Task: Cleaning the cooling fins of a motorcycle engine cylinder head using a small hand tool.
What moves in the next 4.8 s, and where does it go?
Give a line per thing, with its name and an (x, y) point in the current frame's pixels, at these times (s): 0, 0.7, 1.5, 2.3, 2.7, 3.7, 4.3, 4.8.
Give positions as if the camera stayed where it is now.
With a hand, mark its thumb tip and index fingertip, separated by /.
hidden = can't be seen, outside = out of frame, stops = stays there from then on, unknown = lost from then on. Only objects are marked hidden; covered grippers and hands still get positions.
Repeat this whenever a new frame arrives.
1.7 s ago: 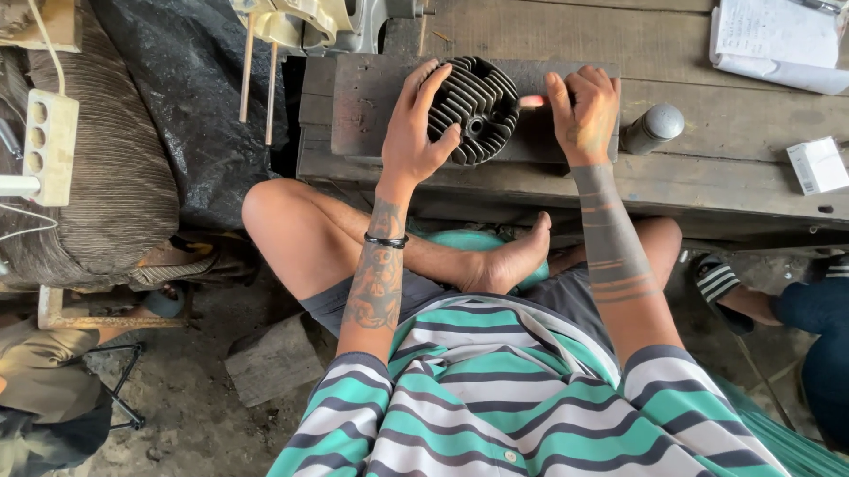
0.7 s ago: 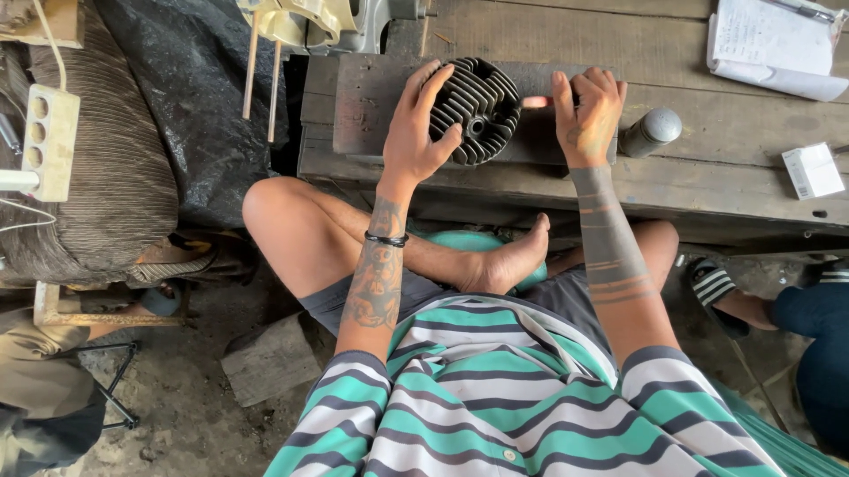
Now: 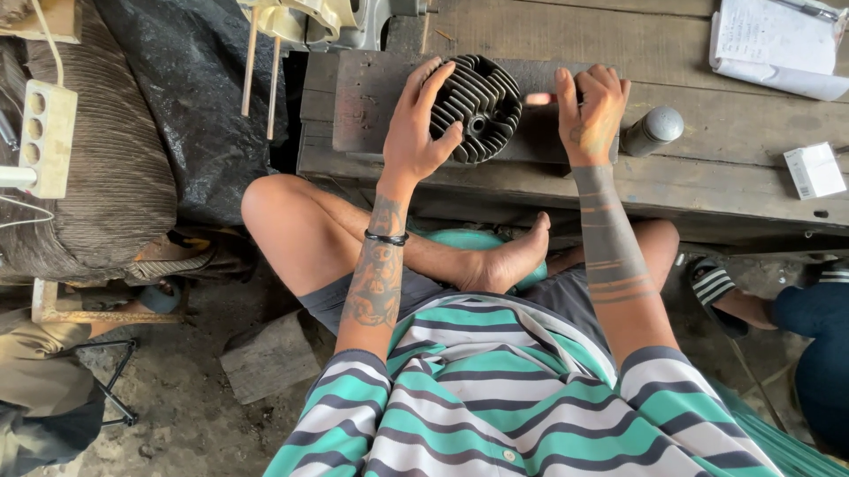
small red-handled brush: (548, 98) (546, 96) (541, 108) (536, 112) (541, 106) stops

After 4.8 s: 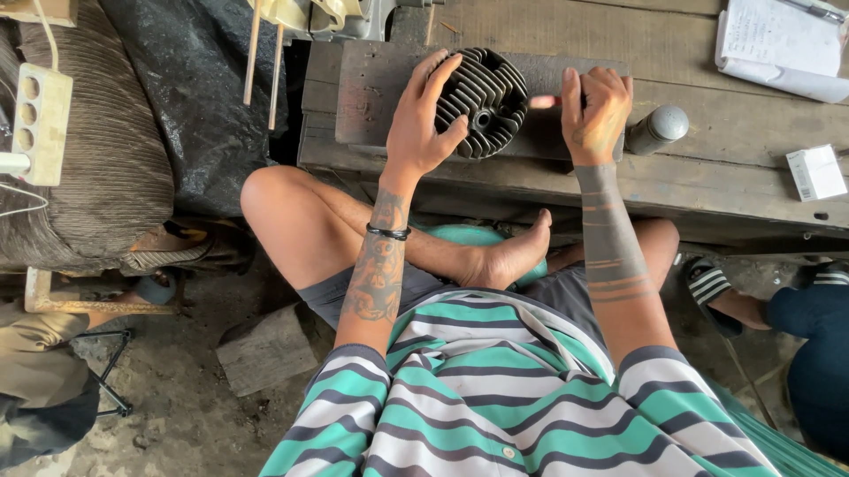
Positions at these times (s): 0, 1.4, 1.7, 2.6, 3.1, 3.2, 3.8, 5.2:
small red-handled brush: (550, 101) (557, 93) (554, 97) (554, 99) (551, 101) (543, 114) (552, 99) (542, 116)

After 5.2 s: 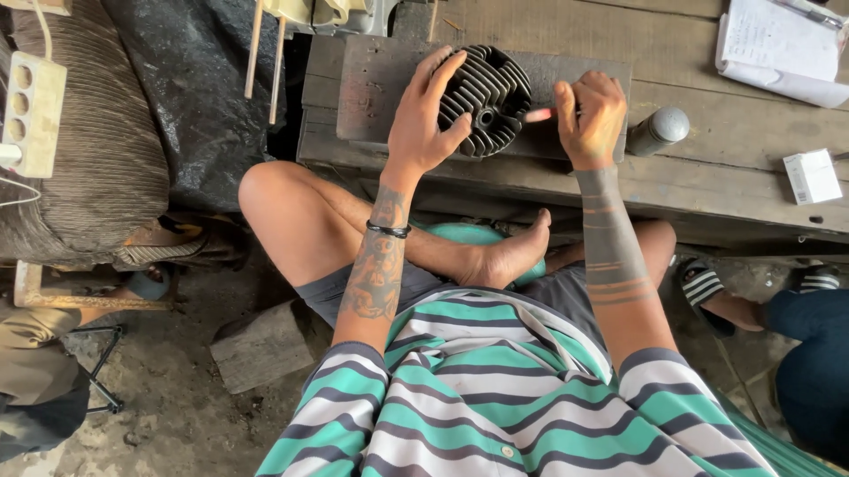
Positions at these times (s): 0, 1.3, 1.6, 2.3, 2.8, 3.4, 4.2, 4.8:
black finned cylinder head: (480, 101) (483, 99) (497, 95) (533, 93) (526, 91) (494, 94) (484, 93) (493, 97)
small red-handled brush: (547, 114) (549, 109) (554, 97) (562, 100) (568, 95) (545, 109) stops
left hand: (473, 109)/(464, 53) (474, 110)/(466, 55) (483, 109)/(476, 53) (522, 104)/(514, 48) (514, 102)/(501, 48) (484, 105)/(472, 52) (476, 111)/(466, 54) (483, 110)/(472, 53)
right hand: (565, 79)/(577, 113) (565, 79)/(578, 112) (574, 66)/(585, 104) (583, 64)/(579, 89) (587, 62)/(590, 91) (569, 71)/(582, 107) stops

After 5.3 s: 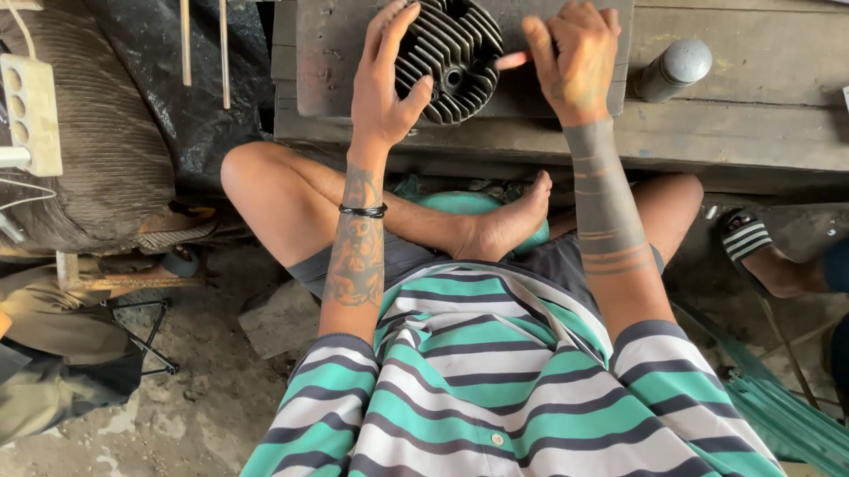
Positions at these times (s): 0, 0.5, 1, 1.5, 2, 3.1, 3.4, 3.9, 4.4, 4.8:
small red-handled brush: (520, 58) (527, 50) (529, 53) (527, 55) (530, 53) (542, 63) (529, 81) (505, 63) (518, 69) (506, 55)
right hand: (530, 21)/(554, 54) (536, 12)/(557, 56) (540, 10)/(560, 58) (538, 15)/(561, 58) (541, 14)/(566, 59) (547, 79)/(557, 68) (539, 93)/(538, 72) (521, 75)/(511, 56) (531, 84)/(526, 66) (522, 71)/(515, 52)

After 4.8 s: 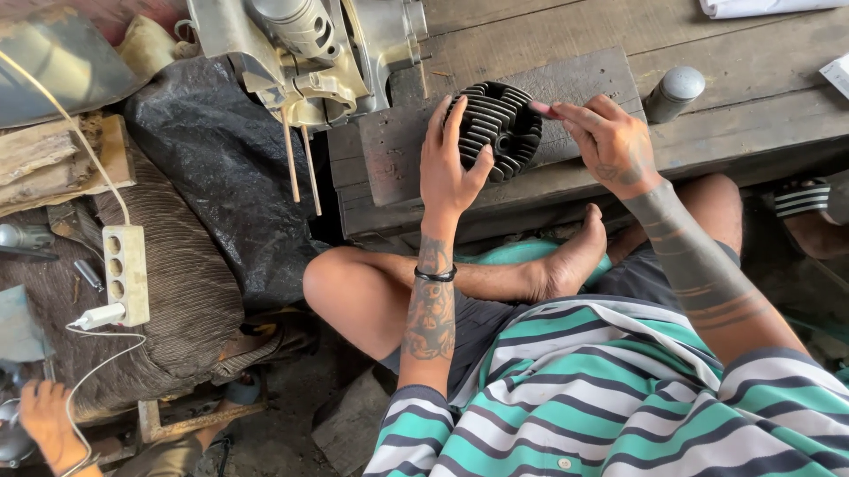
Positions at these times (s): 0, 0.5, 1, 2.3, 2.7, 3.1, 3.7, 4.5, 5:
small red-handled brush: (549, 111) (556, 119) (557, 120) (537, 106) (558, 123) (544, 112) (564, 131) (532, 113) (532, 82)
right hand: (568, 119)/(557, 108) (574, 127)/(562, 115) (574, 129)/(562, 115) (553, 115)/(544, 101) (575, 133)/(565, 120) (564, 121)/(554, 107) (582, 138)/(571, 127) (549, 88)/(554, 96) (528, 85)/(536, 85)

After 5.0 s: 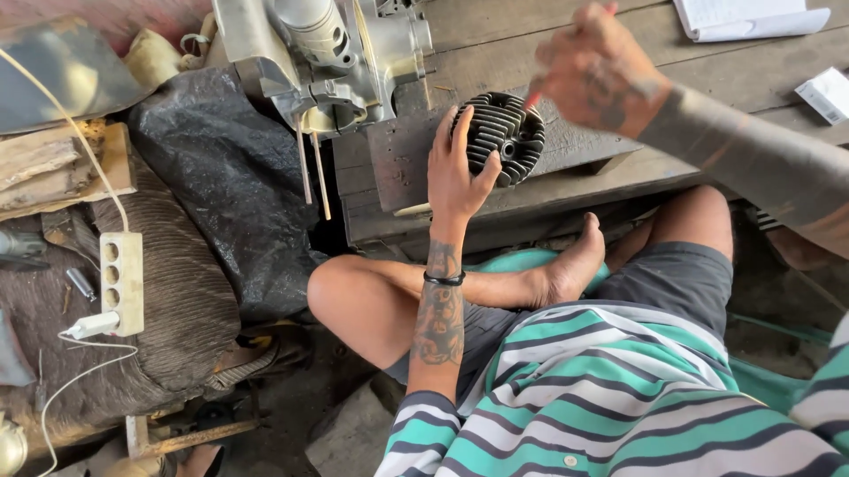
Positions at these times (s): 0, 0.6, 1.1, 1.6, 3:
small red-handled brush: (537, 94) (540, 115) (552, 108) (545, 101) (541, 92)
left hand: (494, 152)/(471, 111) (496, 148)/(470, 109) (499, 150)/(471, 111) (505, 149)/(474, 111) (510, 143)/(472, 111)
right hand: (534, 97)/(541, 97) (548, 107)/(550, 100) (562, 106)/(550, 105) (559, 111)/(555, 103) (568, 75)/(551, 90)

